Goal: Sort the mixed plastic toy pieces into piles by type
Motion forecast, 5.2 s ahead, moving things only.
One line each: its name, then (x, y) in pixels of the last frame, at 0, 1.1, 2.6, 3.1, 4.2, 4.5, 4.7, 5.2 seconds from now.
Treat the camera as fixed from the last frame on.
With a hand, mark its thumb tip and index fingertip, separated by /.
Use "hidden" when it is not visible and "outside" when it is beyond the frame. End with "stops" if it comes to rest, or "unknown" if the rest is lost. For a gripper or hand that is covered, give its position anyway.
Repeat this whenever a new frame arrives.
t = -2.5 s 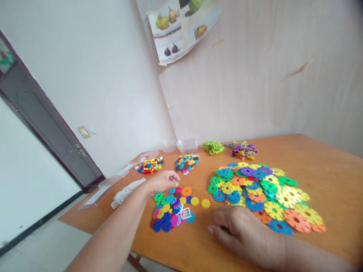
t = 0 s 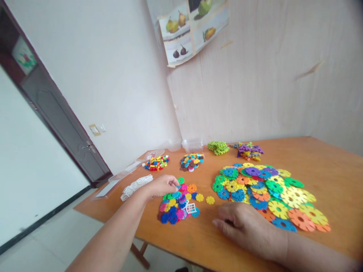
small yellow disc: (200, 197) (200, 197) hidden hidden (200, 196) (199, 194) (198, 183) hidden
left hand: (178, 190)/(179, 187) (192, 191)/(190, 184) (211, 199)/(210, 193) (211, 201)/(209, 193) (199, 199)/(198, 192) (199, 200)/(199, 193) (198, 185)/(196, 181) (192, 162)/(188, 162)

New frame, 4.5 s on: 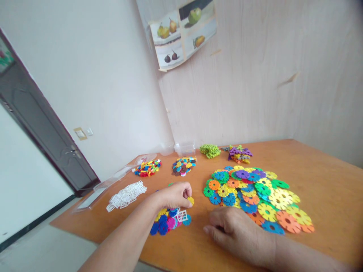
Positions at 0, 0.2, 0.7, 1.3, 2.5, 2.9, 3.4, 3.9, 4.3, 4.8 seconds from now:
small yellow disc: (191, 201) (189, 189) hidden hidden hidden hidden hidden hidden hidden hidden
green snowflake piece: (171, 184) (171, 184) (171, 184) (171, 184) (171, 184) (174, 186) (204, 178) (219, 186) stops
left hand: (191, 207)/(191, 199) (190, 190)/(188, 187) (184, 167)/(181, 167) (187, 203)/(186, 196) (175, 188)/(171, 184) (174, 186)/(172, 181) (201, 176)/(198, 173) (216, 181)/(211, 178) (179, 178)/(178, 176) (157, 200)/(156, 196)

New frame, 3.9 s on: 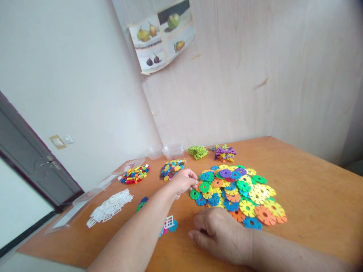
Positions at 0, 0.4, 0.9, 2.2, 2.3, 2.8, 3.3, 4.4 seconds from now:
green snowflake piece: (141, 206) (141, 206) (141, 210) (208, 188) stops
left hand: (201, 183)/(197, 180) (165, 183)/(165, 181) (143, 209)/(142, 205) (202, 183)/(202, 179) (197, 181)/(197, 178) (149, 194)/(149, 191) (146, 204)/(145, 199) (146, 205)/(144, 199)

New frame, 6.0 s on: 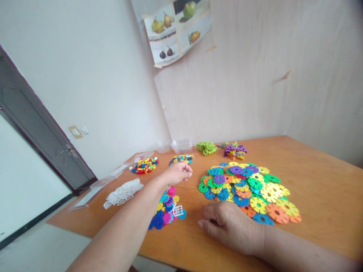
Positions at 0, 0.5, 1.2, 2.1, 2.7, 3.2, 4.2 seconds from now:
small pink disc: (172, 190) (173, 190) (175, 178) (174, 174) (174, 174) (174, 174) hidden
red snowflake piece: (171, 193) (171, 193) (171, 193) (171, 193) (171, 193) (173, 191) (175, 186)
left hand: (191, 176)/(191, 174) (171, 195)/(172, 189) (174, 177)/(172, 174) (138, 201)/(139, 204) (134, 209)/(133, 215) stops
right hand: (205, 224)/(216, 230) (205, 223)/(215, 231) (205, 224)/(215, 232) (202, 223)/(215, 232) (193, 224)/(202, 228) (140, 237)/(140, 222) (177, 182)/(176, 182)

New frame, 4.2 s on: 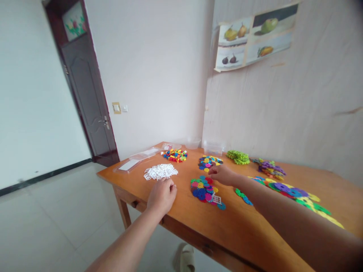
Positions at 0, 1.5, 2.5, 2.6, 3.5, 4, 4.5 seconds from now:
red snowflake piece: (209, 180) (262, 182) (264, 186) stops
right hand: (211, 177)/(210, 177) (259, 178)/(259, 178) (208, 183)/(207, 181) (207, 183)/(206, 181) (207, 179)/(206, 177) (205, 178)/(202, 176) (203, 183)/(201, 182)

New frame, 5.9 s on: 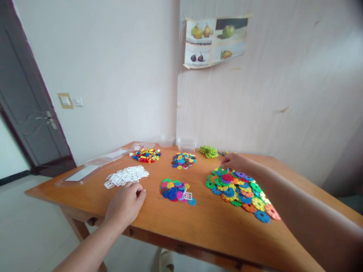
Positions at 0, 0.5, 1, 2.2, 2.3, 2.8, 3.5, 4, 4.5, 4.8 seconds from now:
small pink disc: (178, 184) (178, 184) (178, 184) (178, 184) (178, 184) (178, 182) (179, 168) stops
right hand: (222, 168)/(223, 168) (218, 172)/(217, 172) (181, 186)/(180, 184) (183, 176)/(186, 178) (184, 174)/(187, 176) (180, 181)/(182, 179) (182, 169)/(183, 170) (172, 187)/(174, 185) (182, 169)/(185, 170) (181, 189)/(182, 185)

